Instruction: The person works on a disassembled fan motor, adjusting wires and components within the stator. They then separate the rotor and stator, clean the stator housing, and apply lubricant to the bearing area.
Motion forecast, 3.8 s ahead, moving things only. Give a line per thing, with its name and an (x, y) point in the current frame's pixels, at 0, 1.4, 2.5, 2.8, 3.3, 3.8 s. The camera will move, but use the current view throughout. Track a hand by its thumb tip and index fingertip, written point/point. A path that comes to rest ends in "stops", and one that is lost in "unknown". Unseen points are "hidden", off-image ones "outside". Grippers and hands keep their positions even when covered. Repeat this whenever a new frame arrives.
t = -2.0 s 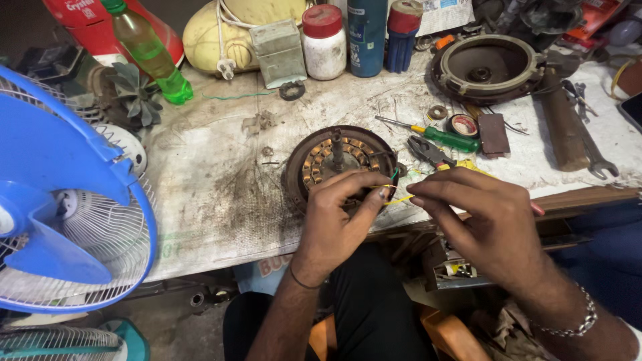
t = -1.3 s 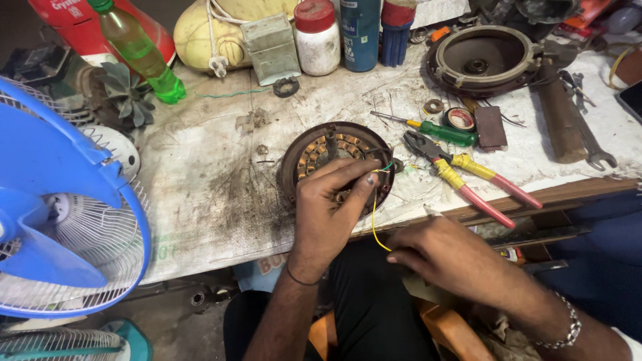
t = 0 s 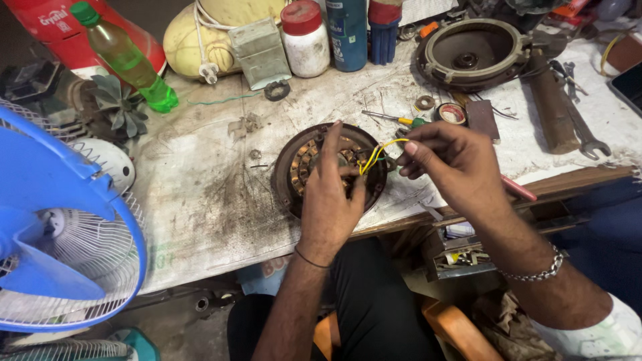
yellow and green lead wires: (377, 152) (387, 164) (384, 146) (367, 140) (371, 140) (373, 143)
left hand: (362, 178)/(333, 123) (361, 180)/(344, 174) (366, 167)/(361, 157) (359, 164)/(357, 158) stops
right hand: (409, 148)/(405, 142) (373, 187)/(370, 168) (374, 180)/(378, 171) (371, 181)/(371, 168) stops

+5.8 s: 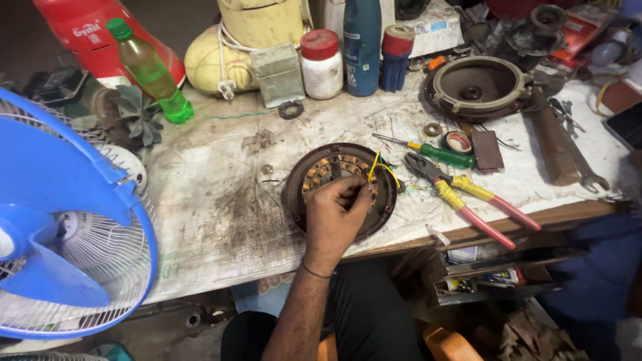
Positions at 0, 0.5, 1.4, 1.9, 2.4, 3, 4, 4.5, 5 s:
yellow and green lead wires: (378, 167) (374, 168) (372, 167) (371, 166) (369, 167) (365, 166) stops
black smartphone: (627, 125) outside outside outside outside outside stops
left hand: (368, 188)/(365, 181) (365, 189)/(362, 181) (362, 188)/(361, 181) (361, 187)/(359, 183) (361, 188)/(359, 181) (359, 187)/(356, 182) stops

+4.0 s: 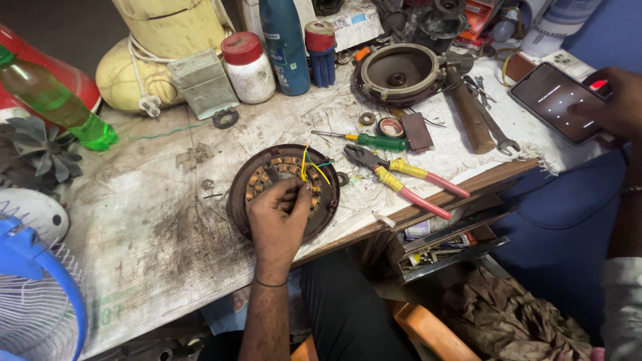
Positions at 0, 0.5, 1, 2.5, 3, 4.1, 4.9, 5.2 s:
right hand: (563, 111)/(588, 81) (580, 90)/(584, 84) (583, 86)/(582, 85) (533, 90)/(547, 82) (385, 162)/(385, 147) (494, 105)/(534, 90) (494, 109)/(533, 90) (492, 110)/(529, 91)

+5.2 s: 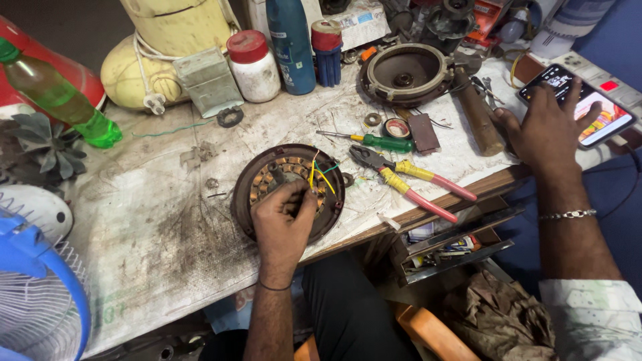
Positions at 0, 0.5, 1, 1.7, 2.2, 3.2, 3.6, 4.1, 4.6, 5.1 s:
yellow and green lead wires: (316, 171) (322, 172) (324, 170) (338, 175) (332, 179) (333, 186) (338, 186) (339, 186) (336, 185) (330, 181)
left hand: (312, 191)/(308, 185) (315, 191)/(311, 184) (319, 189)/(315, 182) (323, 171)/(329, 159) (326, 174)/(330, 163) (329, 175)/(328, 163) (336, 179)/(334, 167) (337, 177)/(335, 167) (333, 177)/(331, 165) (325, 171)/(324, 160)
right hand: (498, 111)/(536, 93) (412, 166)/(416, 141) (342, 198)/(345, 172) (364, 173)/(360, 167) (350, 166)/(344, 151) (350, 168)/(342, 151) (349, 155)/(345, 166) (343, 165)/(337, 166) (347, 169)/(340, 164) (347, 166)/(343, 155)

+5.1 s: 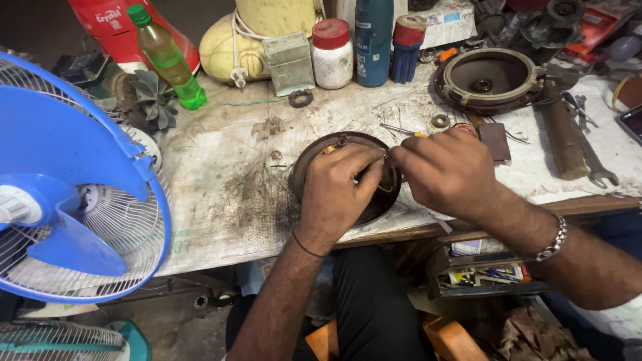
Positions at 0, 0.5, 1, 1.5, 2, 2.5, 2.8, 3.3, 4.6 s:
yellow and green lead wires: (383, 174) (382, 169) (355, 168) (340, 187) (359, 199) (360, 193) (358, 191) (360, 191) (330, 204)
left hand: (381, 163)/(382, 152) (376, 159)/(376, 145) (341, 146)/(337, 138) (318, 188)/(295, 157) (371, 217)/(345, 183) (358, 201)/(350, 174) (354, 199)/(354, 163) (355, 199)/(355, 182) (340, 206)/(327, 176)
right hand: (403, 163)/(401, 152) (403, 146)/(395, 134) (395, 178)/(392, 152) (377, 163)/(377, 152) (371, 175)/(367, 166) (366, 175)/(358, 165) (364, 179)/(359, 166) (368, 200)/(361, 175) (363, 211)/(355, 186)

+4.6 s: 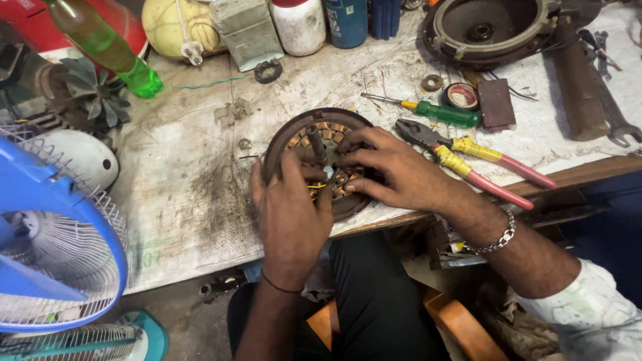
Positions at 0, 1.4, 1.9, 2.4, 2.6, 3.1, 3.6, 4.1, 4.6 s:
yellow and green lead wires: (317, 187) (334, 188) (344, 183) (318, 191) (319, 186) (344, 184) (344, 184) (343, 181) (346, 171)
left hand: (328, 188)/(309, 158) (349, 199)/(325, 169) (338, 193)/(339, 173) (325, 214)/(317, 157) (333, 204)/(325, 156) (329, 146)/(318, 105) (318, 145)/(308, 110) (330, 205)/(325, 191) (335, 186)/(329, 179)
right hand: (353, 190)/(342, 163) (363, 175)/(348, 159) (360, 177)/(348, 162) (356, 180)/(350, 170) (358, 175)/(350, 166) (372, 154)/(352, 145) (362, 154)/(354, 143) (363, 154)/(353, 143) (368, 153)/(355, 142)

